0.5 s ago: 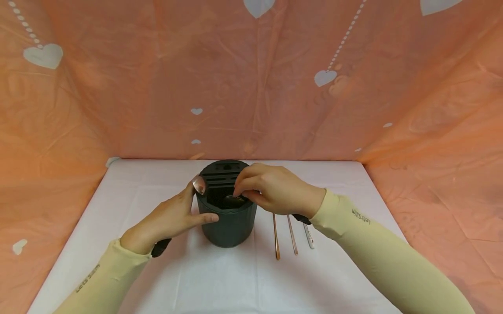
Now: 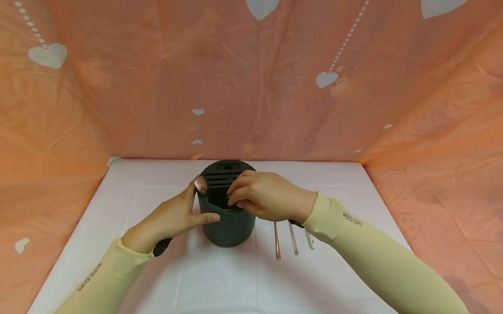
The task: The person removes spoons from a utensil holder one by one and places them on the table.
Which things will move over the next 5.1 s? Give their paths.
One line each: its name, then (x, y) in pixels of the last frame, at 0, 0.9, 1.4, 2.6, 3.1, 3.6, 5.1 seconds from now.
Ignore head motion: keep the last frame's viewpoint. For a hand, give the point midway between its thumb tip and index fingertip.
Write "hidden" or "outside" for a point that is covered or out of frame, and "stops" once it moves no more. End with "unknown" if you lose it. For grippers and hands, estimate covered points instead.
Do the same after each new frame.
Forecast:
silver spoon with white handle: hidden hidden (244, 199) (247, 198) (247, 197) (245, 191) (290, 164)
right hand: (233, 205) (241, 189) (247, 182) (246, 179) (254, 174) (247, 169) (295, 138)

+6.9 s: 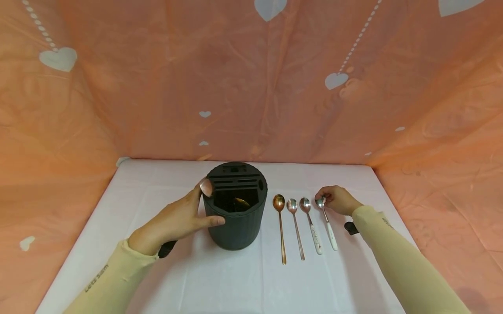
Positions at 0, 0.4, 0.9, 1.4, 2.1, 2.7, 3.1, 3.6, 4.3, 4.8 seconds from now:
silver spoon with white handle: (327, 222) (328, 223) (328, 223) (326, 222) (326, 222) (340, 253) stops
right hand: (320, 202) (319, 204) (318, 205) (315, 204) (320, 202) (296, 185) (248, 194) (243, 204) (246, 200) (247, 193)

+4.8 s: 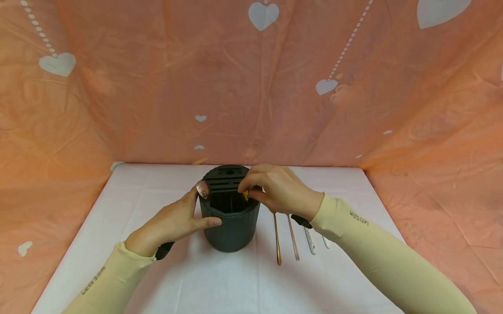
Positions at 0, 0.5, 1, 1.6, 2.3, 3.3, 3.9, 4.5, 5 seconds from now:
gold spoon with dark green handle: (244, 199) (246, 197) (248, 198) (250, 196) (250, 192) (299, 180) (333, 206) (336, 218) (334, 217)
right hand: (242, 194) (246, 188) (257, 185) (259, 178) (260, 170) (314, 154) (335, 186) (332, 201) (327, 202)

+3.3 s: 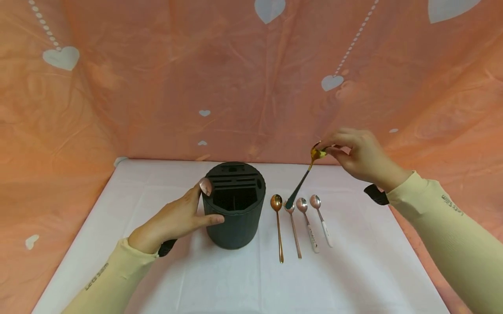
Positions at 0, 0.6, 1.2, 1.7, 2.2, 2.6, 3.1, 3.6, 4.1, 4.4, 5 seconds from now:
gold spoon with dark green handle: (304, 177) (339, 205) (342, 216) (339, 215) (336, 217) (335, 216) (335, 217) (337, 224) stops
right hand: (319, 152) (339, 185) (336, 200) (331, 201) (328, 202) (328, 202) (332, 198) (321, 183) (281, 175) (250, 177) (219, 179)

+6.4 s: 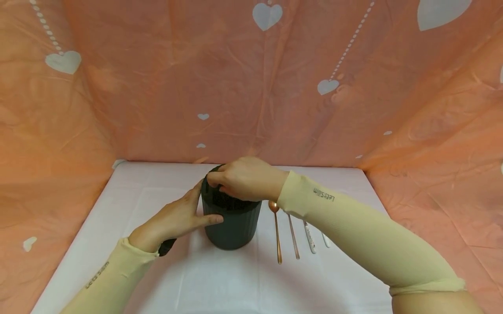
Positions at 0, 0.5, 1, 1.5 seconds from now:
silver spoon with dark handle: (215, 190) (228, 200) (230, 194) (244, 169)
right hand: (217, 188) (229, 182) (234, 170) (253, 145)

